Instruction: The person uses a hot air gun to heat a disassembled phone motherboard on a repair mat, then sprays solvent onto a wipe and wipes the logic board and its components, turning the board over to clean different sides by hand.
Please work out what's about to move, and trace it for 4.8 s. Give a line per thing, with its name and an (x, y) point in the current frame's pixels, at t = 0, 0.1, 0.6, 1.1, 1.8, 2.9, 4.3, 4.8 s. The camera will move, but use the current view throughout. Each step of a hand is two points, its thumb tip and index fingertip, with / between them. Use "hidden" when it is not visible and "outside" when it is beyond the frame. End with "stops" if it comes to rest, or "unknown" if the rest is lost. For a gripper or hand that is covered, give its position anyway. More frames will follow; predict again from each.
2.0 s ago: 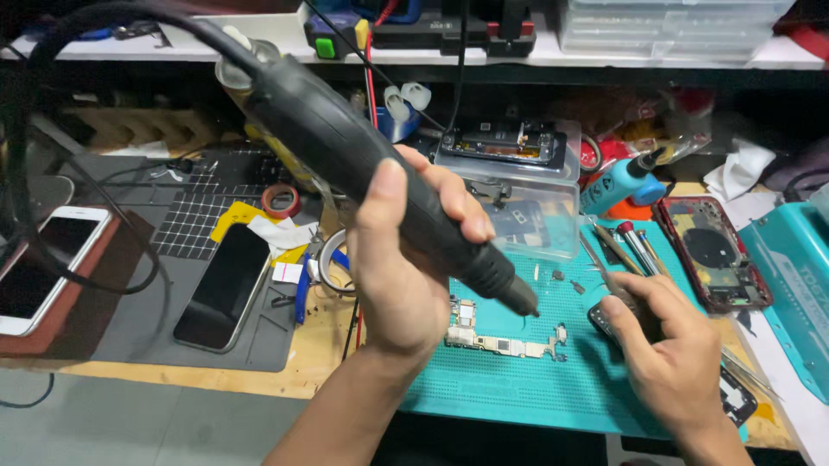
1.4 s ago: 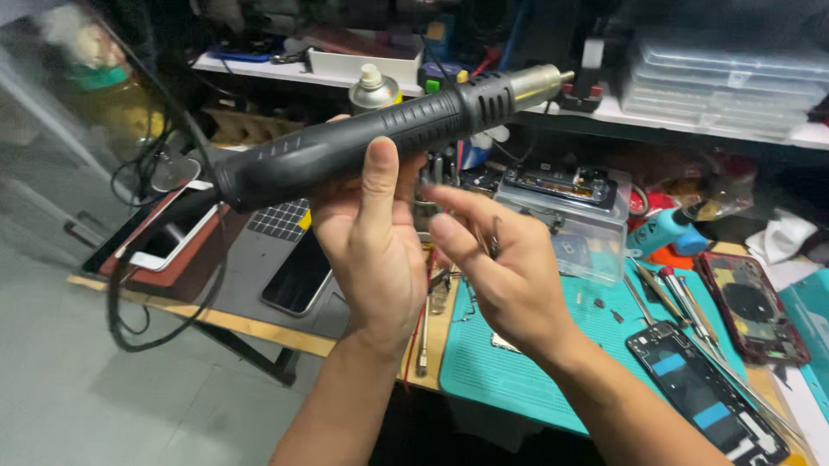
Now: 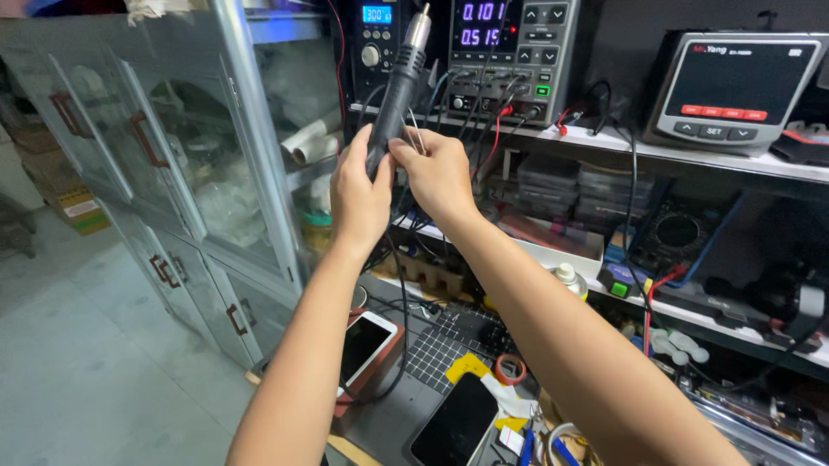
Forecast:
black hot air gun: (395, 101) (393, 89) (410, 81) (414, 82) (411, 96) (417, 94) hidden hidden
curved metal tweezers: (417, 137) (419, 131) (430, 118) (424, 121) (436, 157) (467, 188) (767, 434) outside
left hand: (400, 124)/(373, 82) (407, 101)/(376, 64) (449, 51)/(413, 24) (443, 68)/(417, 30) (407, 114)/(386, 76) (429, 98)/(381, 47) (709, 454)/(669, 365) outside
right hand: (374, 116)/(370, 110) (376, 101)/(377, 86) (389, 80)/(381, 59) (389, 88)/(375, 96) (399, 152)/(402, 150) (456, 188)/(445, 209) (774, 461)/(749, 414) outside

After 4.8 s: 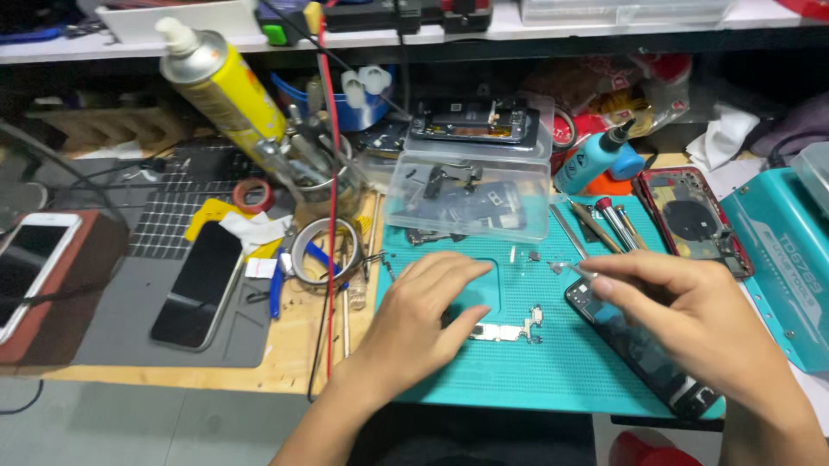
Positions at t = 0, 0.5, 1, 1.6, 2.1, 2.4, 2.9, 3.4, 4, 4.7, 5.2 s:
curved metal tweezers: (593, 276) (532, 289) (528, 282) (533, 278) (563, 270) (548, 282) (517, 295) (501, 297) stops
phone logic board: (492, 333) (473, 339) (471, 337) (475, 338) (464, 307) (408, 228) (402, 225) (478, 323) (458, 338) stops
small white wipe: (255, 230) (255, 230) (255, 230) (255, 230) (255, 230) (255, 230) (255, 230) (255, 230) (255, 230) (265, 223) (201, 129)
left hand: (483, 311)/(485, 263) (446, 360)/(457, 294) (439, 356)/(461, 286) (447, 357)/(470, 285) (418, 341)/(425, 265) (382, 278)/(437, 240) (384, 277)/(426, 233) (447, 353)/(432, 278) (437, 351)/(428, 312) (278, 226)/(270, 203) (231, 139)/(230, 132)
right hand: (602, 290)/(588, 270) (545, 342)/(544, 327) (562, 332)/(566, 321) (567, 321)/(571, 308) (591, 298)/(598, 288) (569, 310)/(580, 301) (540, 323)/(554, 310) (577, 287)/(588, 270) (336, 267)/(330, 248) (287, 216)/(283, 206) (228, 151)/(236, 145)

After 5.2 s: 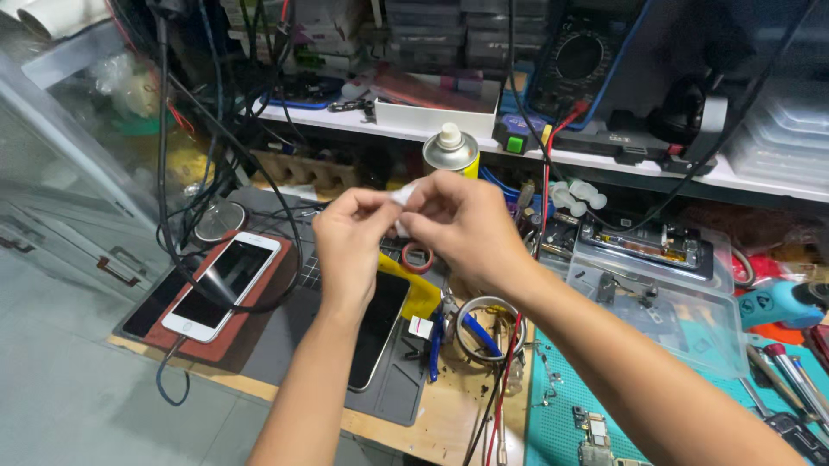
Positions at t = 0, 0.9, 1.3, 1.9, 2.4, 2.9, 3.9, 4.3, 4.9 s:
phone logic board: (601, 450) (601, 450) (601, 450) (601, 450) (601, 450) (601, 450) outside outside outside
small white wipe: (404, 198) (498, 142) (486, 134) (444, 153) hidden hidden outside outside outside
yellow spray can: (452, 162) (458, 182) (459, 187) (451, 194) stops
left hand: (396, 204)/(396, 197) (496, 174)/(456, 128) (496, 180)/(456, 134) (483, 176)/(415, 114) (413, 197)/(371, 132) (391, 208)/(376, 166) outside/(630, 448) outside/(626, 437) outside/(620, 437)
right hand: (408, 217)/(415, 213) (504, 145)/(501, 118) (486, 134)/(488, 120) (462, 150)/(453, 142) (464, 137)/(451, 138) (465, 139)/(452, 137) outside outside outside

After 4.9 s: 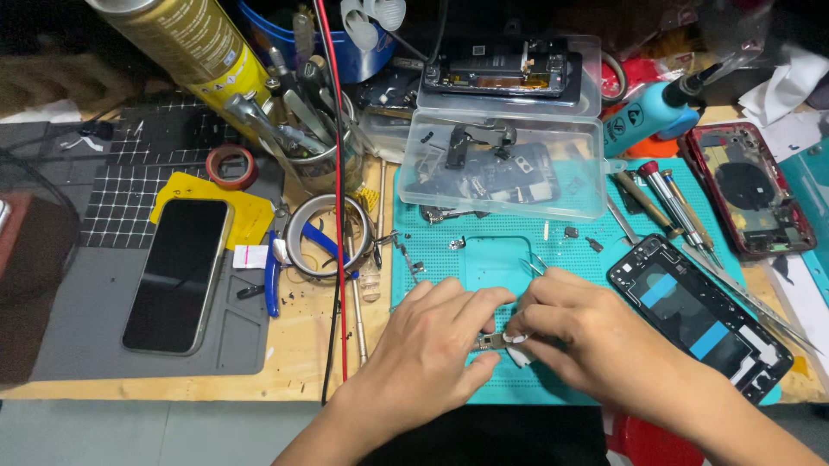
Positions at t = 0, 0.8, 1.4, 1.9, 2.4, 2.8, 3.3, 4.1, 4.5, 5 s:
phone logic board: (491, 340) (485, 340) (479, 339) (475, 340) (495, 352) (497, 351) (497, 346) (487, 306) (493, 281) (495, 292)
small white wipe: (517, 348) (512, 350) (510, 347) (496, 353) (541, 331) (547, 316) (539, 322) (565, 287) (563, 270) (540, 277)
left hand: (491, 355)/(508, 298) (485, 353)/(502, 299) (477, 360)/(488, 286) (465, 356)/(470, 295) (460, 350)/(471, 282) (464, 373)/(462, 300) (433, 345)/(420, 266) (496, 334)/(449, 182) (493, 310)/(463, 182) (504, 328)/(481, 200)
right hand: (520, 352)/(516, 335) (515, 357)/(513, 340) (512, 352)/(507, 334) (504, 360)/(493, 339) (544, 334)/(536, 319) (554, 352)/(535, 326) (550, 363)/(555, 344) (556, 327)/(550, 294) (585, 295)/(550, 255) (564, 284)/(564, 259)

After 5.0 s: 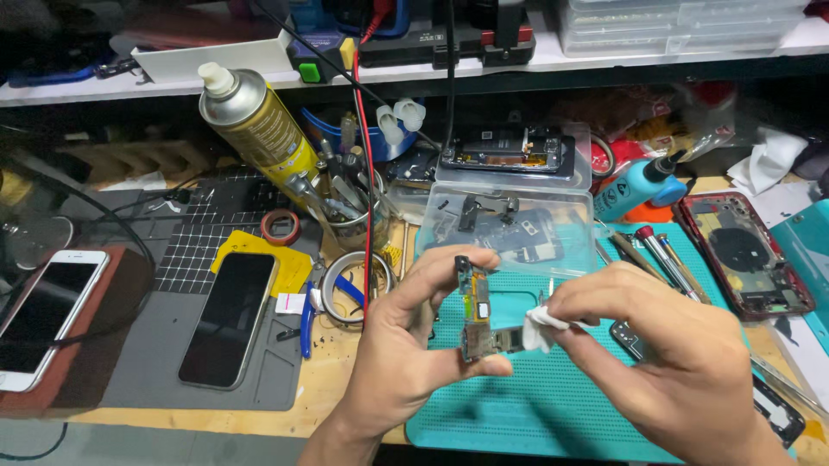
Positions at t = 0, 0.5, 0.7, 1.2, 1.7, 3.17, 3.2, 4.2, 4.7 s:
phone logic board: (495, 338) (498, 342) (497, 340) (322, 251) (224, 160) (509, 246) (520, 252) (550, 280) (551, 279)
small white wipe: (541, 328) (534, 347) (529, 344) (361, 177) hidden (575, 254) (577, 258) (612, 271) (635, 262)
yellow spray can: (263, 136) (263, 136) (263, 136) (263, 136) (293, 135) (263, 139) stops
left hand: (509, 374)/(487, 257) (519, 379)/(500, 263) (518, 368)/(493, 258) (316, 263)/(277, 163) (197, 156)/(163, 93) (510, 283)/(475, 172) (522, 284)/(487, 175) (550, 314)/(515, 212) (531, 315)/(502, 209)
right hand: (564, 335)/(562, 311) (543, 362)/(544, 336) (539, 358)/(543, 332) (384, 174)/(381, 156) (248, 61)/(224, 42) (594, 252)/(589, 216) (598, 260)/(593, 226) (615, 271)/(626, 243) (651, 265)/(656, 235)

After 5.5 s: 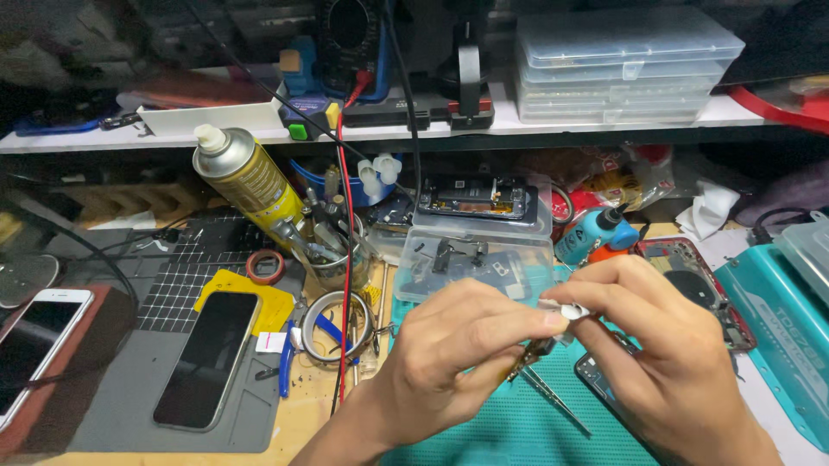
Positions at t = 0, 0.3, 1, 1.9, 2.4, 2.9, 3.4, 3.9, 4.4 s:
phone logic board: (534, 352) (504, 273) (527, 265) (525, 255) (524, 257) (513, 258) (510, 260) (490, 297) (487, 306)
small white wipe: (567, 315) (595, 296) (560, 293) (547, 267) (551, 272) (549, 273) (527, 279) (547, 284) (524, 302)
left hand: (522, 356)/(550, 318) (495, 292)/(452, 222) (488, 276)/(488, 272) (485, 263)/(490, 262) (480, 265)/(480, 274) (470, 270)/(472, 271) (470, 274)/(467, 262) (489, 328)/(433, 254) (493, 336)/(432, 257)
right hand: (571, 321)/(557, 290) (604, 300)/(610, 270) (575, 288)/(558, 274) (560, 265)/(547, 258) (562, 267)/(552, 260) (565, 270)/(556, 264) (544, 273)/(536, 273) (564, 293)/(556, 267) (542, 311)/(528, 281)

